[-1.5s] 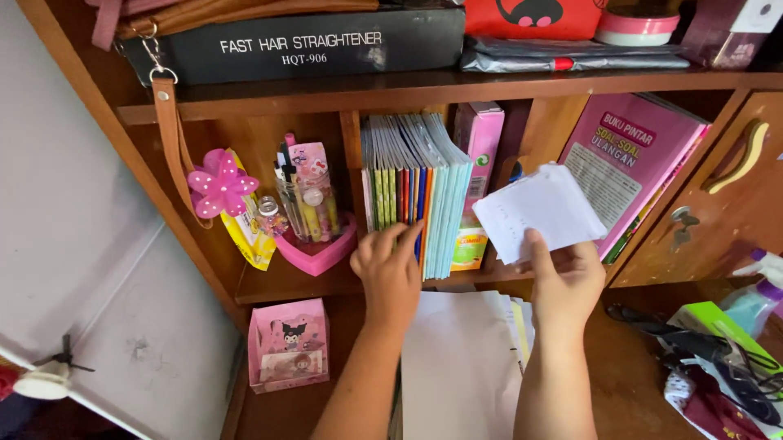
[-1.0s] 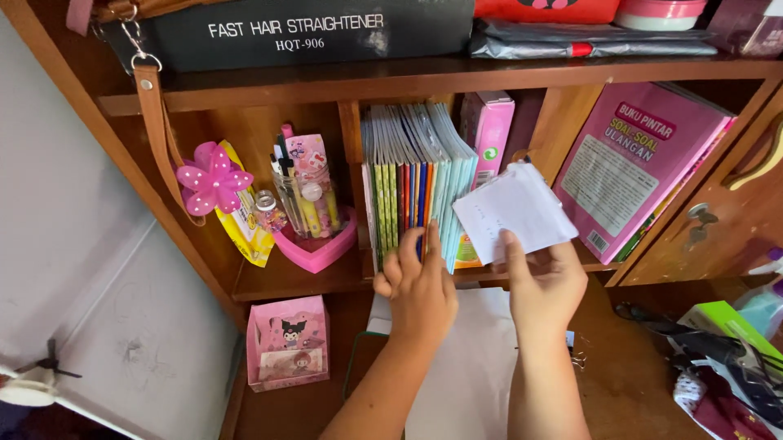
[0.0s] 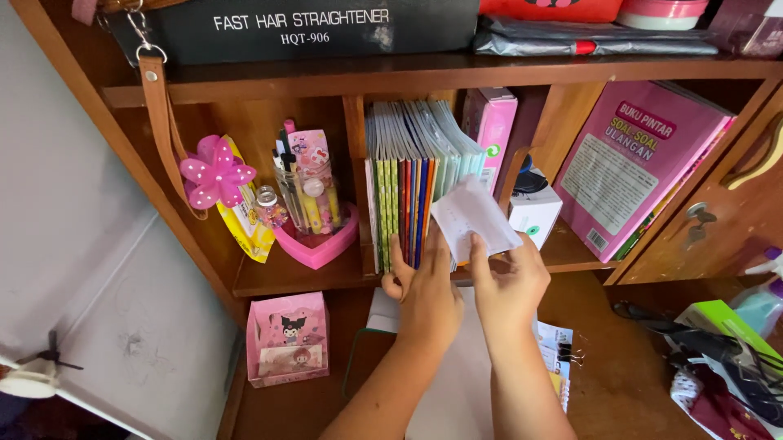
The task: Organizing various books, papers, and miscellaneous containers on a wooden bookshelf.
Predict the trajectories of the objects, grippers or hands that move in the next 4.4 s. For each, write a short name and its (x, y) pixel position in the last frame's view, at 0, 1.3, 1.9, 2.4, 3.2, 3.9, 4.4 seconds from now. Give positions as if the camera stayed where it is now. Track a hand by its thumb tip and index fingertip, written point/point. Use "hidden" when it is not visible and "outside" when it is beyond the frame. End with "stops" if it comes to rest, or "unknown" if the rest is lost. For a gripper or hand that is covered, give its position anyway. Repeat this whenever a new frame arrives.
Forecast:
small folded white paper: (473, 221) (479, 224) (463, 231) (460, 231) (442, 246) (433, 245) hidden
left hand: (444, 286)/(439, 229) (440, 293)/(429, 235) (441, 287)/(428, 238) (435, 288)/(426, 238) (430, 278)/(430, 266) (433, 259)/(424, 241) (435, 242)/(432, 235)
right hand: (476, 239)/(488, 234) (481, 246)/(493, 235) (462, 244)/(468, 229) (468, 246)/(476, 233) (431, 265)/(446, 249) (436, 268)/(438, 260) (438, 251)/(447, 253)

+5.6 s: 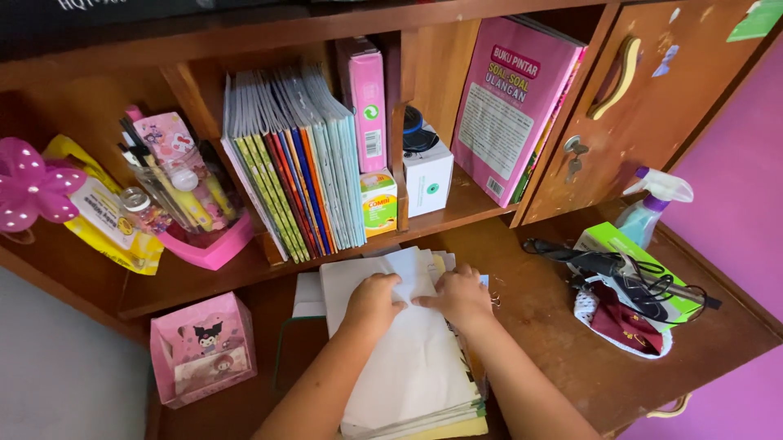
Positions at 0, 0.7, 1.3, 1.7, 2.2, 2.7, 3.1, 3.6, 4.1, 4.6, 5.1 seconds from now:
workbook with creased white back and cream spine: (401, 348) (401, 348) (410, 341) (479, 322) (609, 185) (560, 138) (519, 115) (510, 104) (504, 99) stops
workbook with white back and green-tipped spine: hidden hidden hidden hidden (351, 315) (351, 315) (351, 315) (351, 315) (351, 315) (381, 329) (514, 258)
left hand: (403, 306)/(399, 283) (400, 305)/(405, 290) (405, 311)/(408, 291) (442, 309)/(435, 282) (441, 304)/(434, 285) (435, 304)/(431, 287) (436, 302)/(432, 287) (435, 304)/(432, 289) (396, 274)/(394, 265) (384, 272)/(383, 262) (394, 273)/(392, 269)
right hand: (416, 306)/(442, 295) (416, 306)/(427, 285) (416, 312)/(426, 298) (508, 298)/(505, 276) (642, 222)/(670, 202) (585, 173)/(603, 154) (544, 129)/(564, 110) (508, 138)/(554, 104) (421, 275)/(433, 262) (403, 305)/(403, 288) (567, 250)/(567, 240)

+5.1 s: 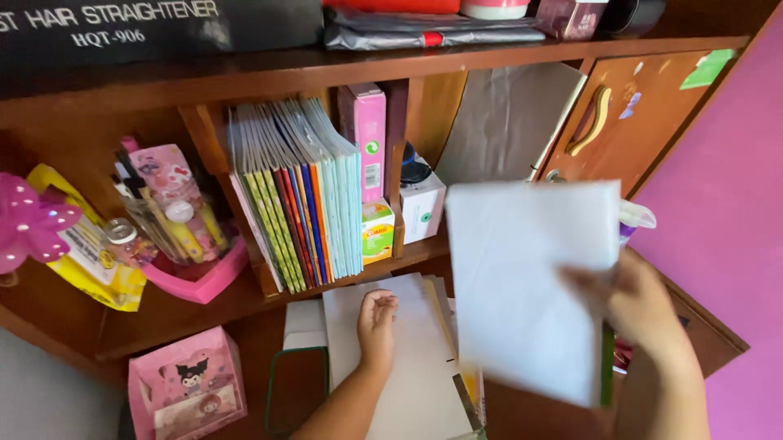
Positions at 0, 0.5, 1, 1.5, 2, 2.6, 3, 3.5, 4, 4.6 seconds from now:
workbook with white back and green-tipped spine: (532, 291) (549, 163) (499, 149) (509, 149) (509, 149) (509, 149) (509, 149) hidden hidden hidden
workbook with white back and dark-tipped spine: (404, 364) (404, 364) (404, 364) (404, 364) (404, 364) (487, 335) (538, 184) (507, 165) (512, 153) (509, 143)
right hand: (566, 277)/(564, 267) (576, 164)/(590, 149) (524, 152)/(557, 134) (482, 234)/(503, 232) (408, 328)/(434, 297) (519, 308)/(517, 289) (569, 191)/(590, 167) (508, 203)/(543, 176) (519, 198)/(549, 171) (503, 187)/(551, 161)

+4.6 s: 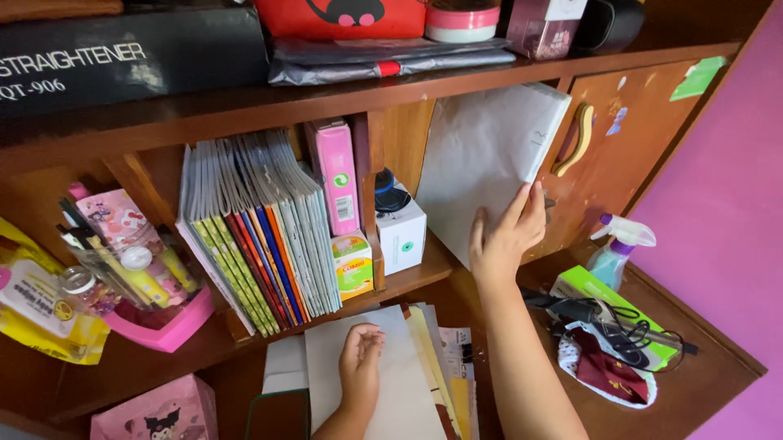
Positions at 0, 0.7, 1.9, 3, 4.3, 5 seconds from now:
cream and brown Seni workbook with girl on cover: (385, 379) (385, 379) (385, 435) (439, 285) (483, 184) (489, 181)
left hand: (379, 340)/(379, 334) (366, 339)/(369, 331) (380, 363)/(398, 316) (434, 411)/(431, 397) (401, 364)/(403, 348) (360, 338)/(359, 324)
right hand: (483, 214)/(531, 188) (420, 297)/(433, 280) (471, 341)/(456, 308) (439, 359)/(446, 328) (479, 232)/(545, 221) (386, 372)/(415, 331)

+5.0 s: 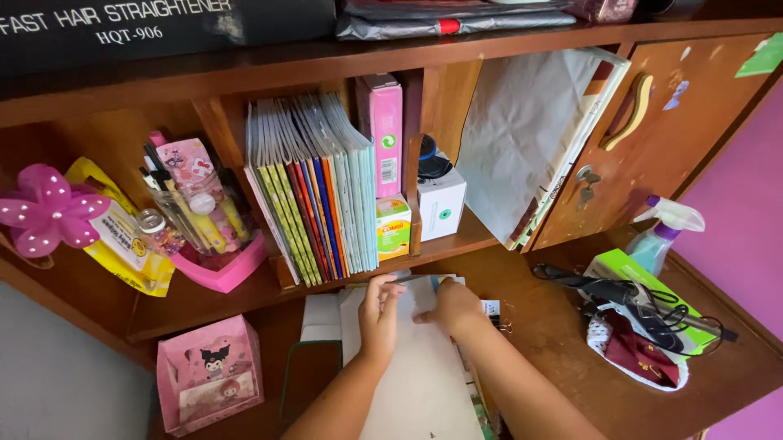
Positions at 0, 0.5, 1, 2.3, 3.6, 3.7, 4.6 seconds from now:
blue Bahasa Indonesia workbook: (414, 367) (448, 360) (500, 324) (453, 299) (606, 164) (582, 167) (534, 140)
left hand: (396, 291)/(396, 279) (410, 298)/(395, 287) (427, 310)/(425, 259) (425, 310)/(431, 297) (460, 320)/(452, 272) (450, 311)/(443, 269) (434, 321)/(434, 291)
right hand: (418, 326)/(446, 293) (446, 312)/(430, 281) (493, 241)/(486, 224) (526, 216)/(532, 204) (595, 209)/(611, 196) (579, 210)/(593, 202) (546, 160)/(566, 174)

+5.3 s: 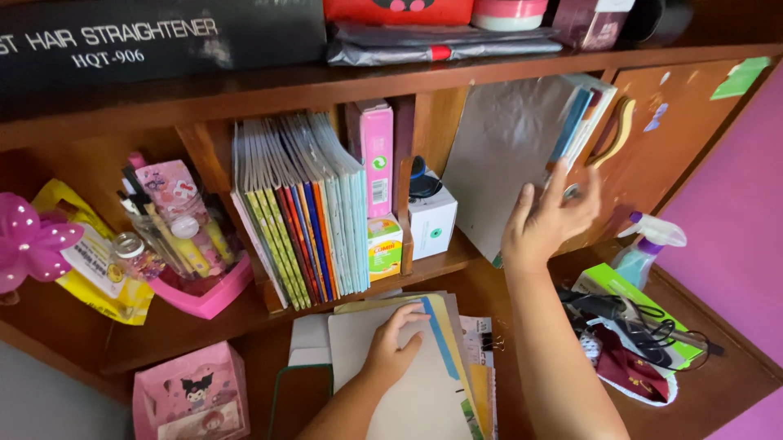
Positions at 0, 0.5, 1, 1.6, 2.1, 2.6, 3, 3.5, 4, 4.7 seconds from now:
blue Bahasa Indonesia workbook: (511, 159) (526, 165) (526, 165) (526, 165) (526, 165) (526, 165) (526, 165) hidden hidden hidden
blue PJOK workbook: (404, 376) (404, 376) (427, 382) (421, 351) (377, 295) (500, 244) (574, 206) (523, 190) (506, 166) (500, 168)
left hand: (420, 336)/(420, 307) (405, 323)/(404, 302) (413, 325)/(407, 307) (373, 334)/(383, 305) (362, 320)/(363, 289) (375, 357)/(361, 270) (370, 351)/(368, 276) (374, 352)/(373, 285) (381, 343)/(381, 285) (419, 341)/(419, 319)
right hand: (532, 187)/(567, 162) (432, 339)/(442, 328) (437, 332)/(428, 308) (477, 298)/(473, 275) (388, 408)/(395, 304) (529, 285)/(522, 265) (585, 249)/(594, 232) (524, 228)/(550, 220) (509, 197)/(553, 183) (421, 327)/(420, 295)

